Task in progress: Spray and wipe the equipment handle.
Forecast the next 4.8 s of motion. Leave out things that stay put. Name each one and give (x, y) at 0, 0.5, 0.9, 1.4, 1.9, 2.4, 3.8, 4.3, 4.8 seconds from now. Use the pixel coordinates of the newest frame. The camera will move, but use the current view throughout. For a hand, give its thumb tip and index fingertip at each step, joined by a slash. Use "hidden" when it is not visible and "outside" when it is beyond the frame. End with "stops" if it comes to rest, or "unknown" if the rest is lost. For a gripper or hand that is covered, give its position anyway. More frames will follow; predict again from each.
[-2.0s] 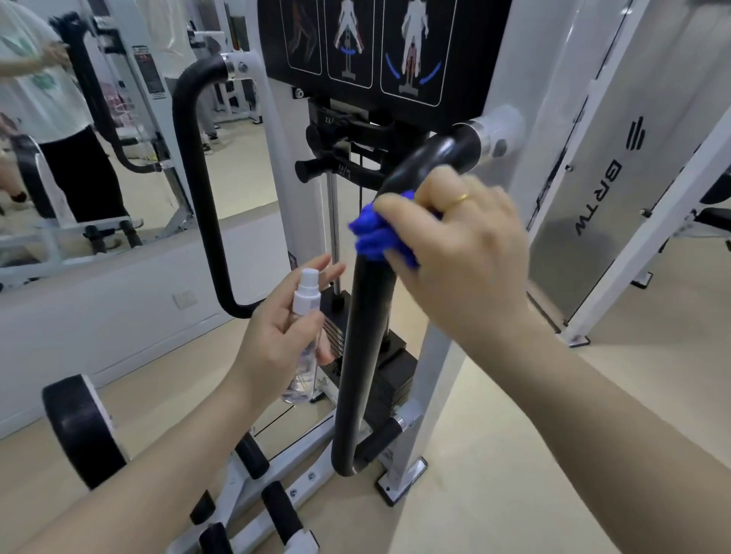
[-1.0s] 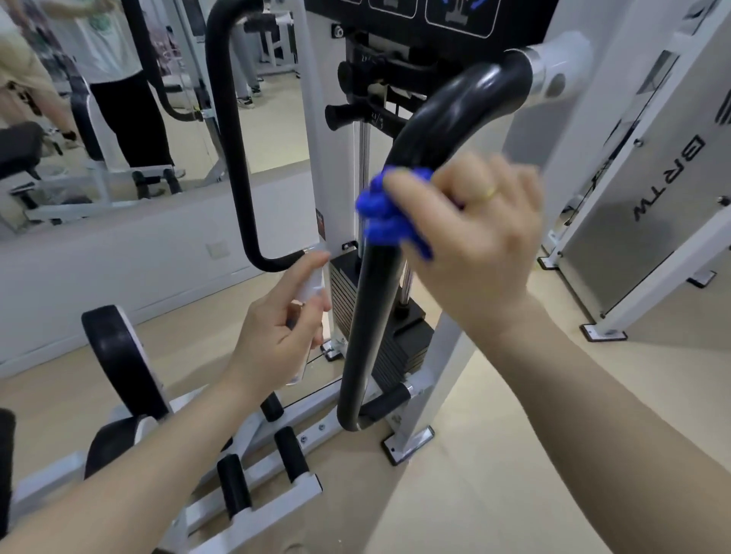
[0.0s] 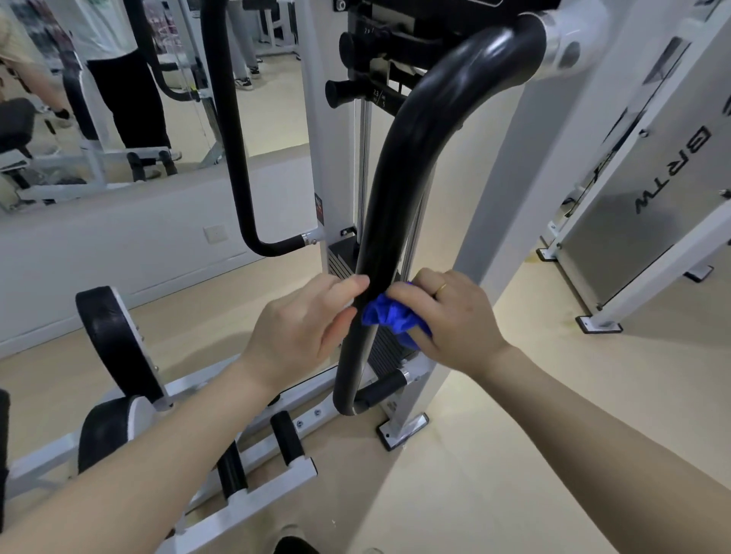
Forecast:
small clear spray bottle: (322, 318) (339, 331) (334, 338) (308, 363) (278, 362) (249, 382) (239, 367) (258, 338) (282, 341)
blue cleaning cloth: (394, 316) (410, 341) (398, 348) (363, 335) (372, 359) (357, 299) (292, 443) (322, 406) (293, 424)
left hand: (348, 296)/(358, 268) (346, 331)/(345, 308) (344, 342)/(345, 316) (330, 365)/(307, 320) (298, 355)/(304, 336) (273, 376)/(275, 366) (260, 354)/(255, 351) (280, 319)/(273, 315) (309, 323)/(301, 319)
right hand: (397, 305)/(390, 281) (414, 325)/(402, 301) (398, 331)/(387, 310) (367, 318)/(355, 312) (356, 352)/(350, 337) (337, 287)/(349, 284) (325, 380)/(308, 400) (354, 420)/(338, 413) (310, 400)/(311, 393)

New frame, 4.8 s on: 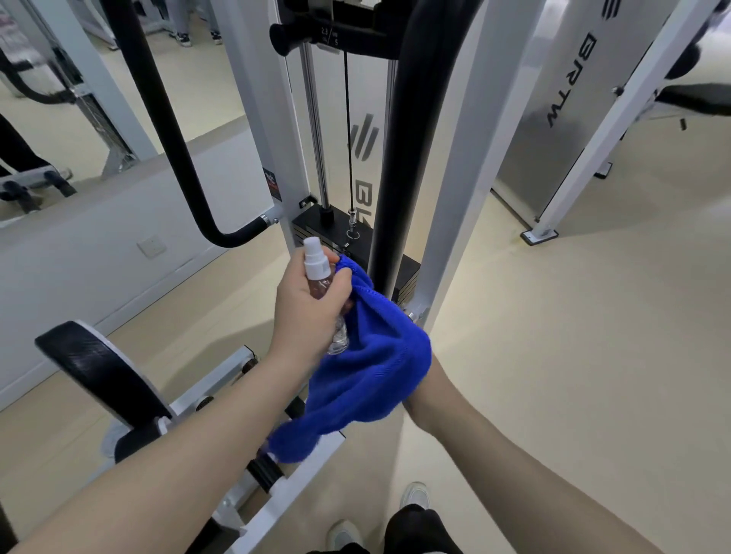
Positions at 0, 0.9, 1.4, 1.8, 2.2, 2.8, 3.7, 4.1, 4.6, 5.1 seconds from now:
small clear spray bottle: (326, 294) (297, 267) (306, 273) (310, 302) (314, 313) (351, 323) (359, 342) (356, 341) (352, 336) (349, 336)
blue cleaning cloth: (363, 363) (380, 220) (391, 248) (362, 331) (362, 308) (384, 356) (388, 342) (388, 337) (391, 335) (399, 345)
left hand: (343, 270)/(340, 265) (322, 244)/(320, 237) (327, 250)/(325, 243) (327, 283)/(329, 276) (332, 300)/(335, 290) (373, 311)/(369, 288) (379, 330)/(367, 320) (379, 332)/(375, 311) (377, 338)/(372, 319) (374, 335)/(367, 324)
right hand: (372, 336)/(368, 332) (358, 219)/(395, 200) (354, 211)/(392, 182) (343, 320)/(359, 308) (351, 277)/(377, 255) (383, 339)/(374, 325) (398, 358)/(376, 339) (386, 356)/(366, 341) (409, 354)/(384, 331) (398, 343)/(375, 334)

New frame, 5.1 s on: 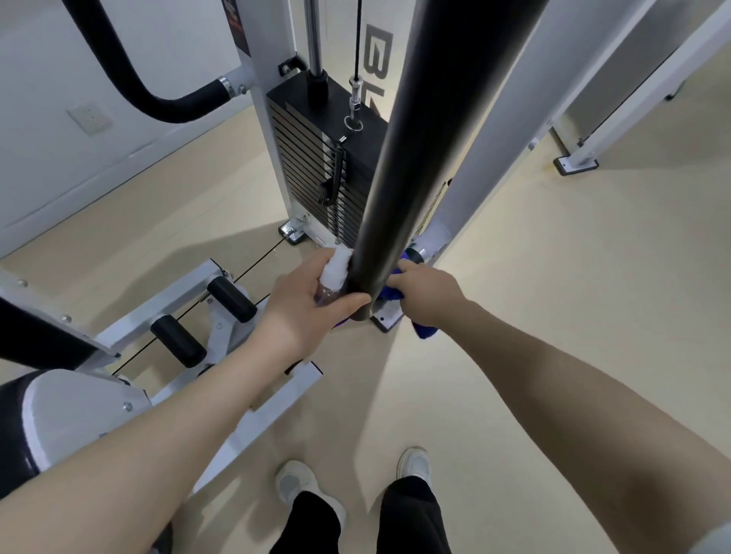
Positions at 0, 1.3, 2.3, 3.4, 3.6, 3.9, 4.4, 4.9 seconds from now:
small clear spray bottle: (330, 288) (331, 288) (236, 317) (208, 263) (202, 261) (188, 274) (108, 243) (20, 94)
blue cleaning cloth: (402, 294) (359, 354) (314, 310) (381, 153) (380, 258) (349, 225) (315, 291) (210, 155)
left hand: (371, 289)/(362, 273) (371, 289)/(362, 269) (268, 314)/(271, 285) (237, 250)/(239, 247) (230, 249)/(236, 237) (221, 266)/(221, 241) (131, 222)/(140, 205) (34, 83)/outside
right hand: (400, 292)/(370, 275) (372, 360)/(364, 331) (337, 333)/(322, 316) (337, 174)/(372, 199) (341, 304)/(345, 300) (333, 250)/(330, 252) (275, 279)/(288, 280) (192, 11)/(189, 63)

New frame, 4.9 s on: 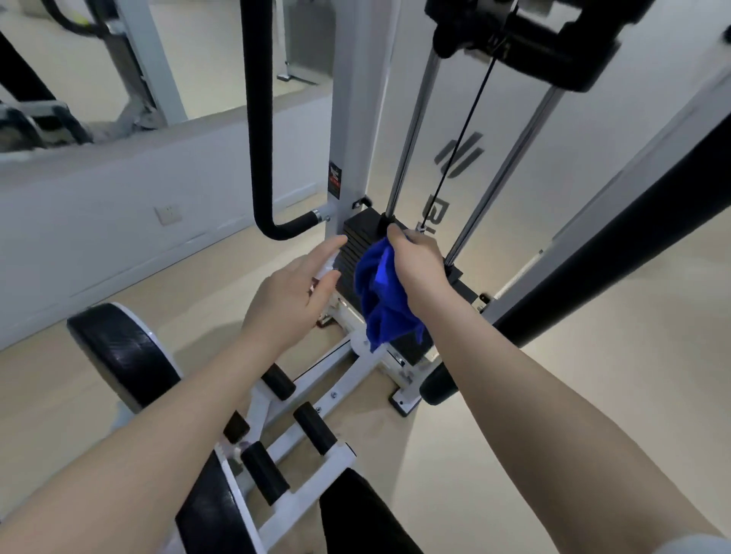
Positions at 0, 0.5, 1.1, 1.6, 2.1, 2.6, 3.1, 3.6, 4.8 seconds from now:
small clear spray bottle: (323, 271) (274, 34) outside (236, 26) (238, 15) (237, 3) (227, 15) (215, 76) (219, 140)
blue cleaning cloth: (386, 295) (315, 100) (304, 19) (301, 43) outside outside outside (270, 35) (250, 78)
left hand: (335, 267)/(344, 228) (289, 29)/outside outside (242, 15)/(236, 1) outside outside (244, 6)/outside (229, 70)/(220, 52) (230, 139)/(228, 125)
right hand: (392, 225)/(384, 248) (327, 54)/(319, 54) outside outside/(301, 6) outside outside outside outside/(246, 7) (229, 34)/(232, 44)

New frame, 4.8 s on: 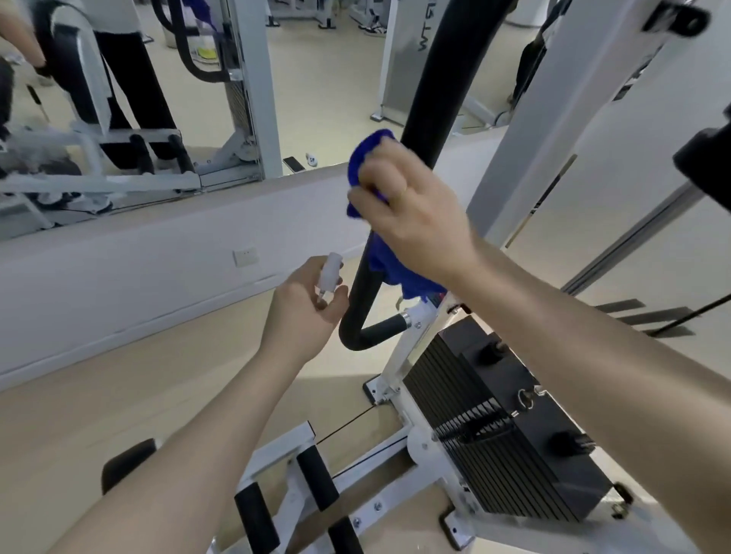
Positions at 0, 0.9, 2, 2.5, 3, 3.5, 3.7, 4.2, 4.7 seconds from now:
small clear spray bottle: (327, 286) (324, 310) (338, 267) (345, 272) (331, 278) (271, 326) (280, 347) (313, 360) hidden
blue cleaning cloth: (388, 228) (388, 343) (396, 160) (394, 268) (391, 252) (370, 300) (347, 323) (359, 397) (404, 399)
left hand: (341, 285)/(342, 268) (349, 291)/(354, 280) (357, 246)/(360, 239) (363, 254)/(365, 248) (352, 256)/(355, 249) (287, 303)/(287, 296) (296, 324)/(294, 318) (326, 357)/(324, 333) (391, 339)/(390, 316)
right hand: (376, 177)/(374, 183) (398, 294)/(389, 302) (484, 77)/(449, 74) (405, 213)/(392, 203) (386, 224)/(382, 236) (350, 312)/(353, 304) (338, 349)/(333, 335) (367, 400)/(362, 391) (413, 383)/(404, 387)

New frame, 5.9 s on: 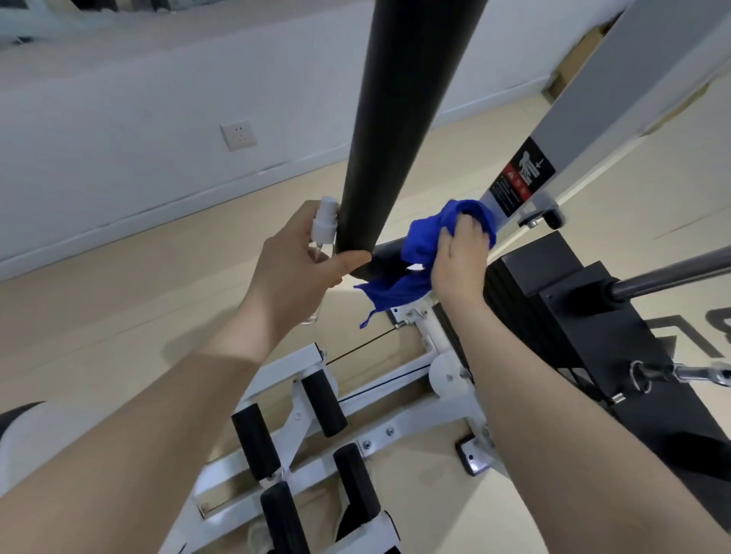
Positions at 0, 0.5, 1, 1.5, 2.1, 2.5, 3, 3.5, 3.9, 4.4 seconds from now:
small clear spray bottle: (319, 254) (324, 249) (271, 281) (250, 287) (203, 292) (213, 307) (208, 303) (234, 338) (241, 452) outside
blue cleaning cloth: (428, 251) (408, 259) (374, 263) (324, 285) (363, 196) (332, 169) (366, 303) (340, 360) (304, 515) outside
left hand: (364, 248)/(351, 218) (364, 248)/(347, 198) (298, 242)/(295, 217) (274, 234)/(277, 231) (230, 241)/(224, 226) (240, 262)/(239, 246) (225, 262)/(225, 251) (259, 302)/(266, 287) (282, 454)/(289, 354) outside
right hand: (448, 227)/(448, 226) (410, 241)/(405, 241) (410, 186)/(389, 195) (301, 220)/(291, 232) (345, 233)/(350, 231) (334, 208)/(323, 189) (365, 325)/(357, 311) (340, 339)/(345, 355) (328, 439)/(334, 418) outside

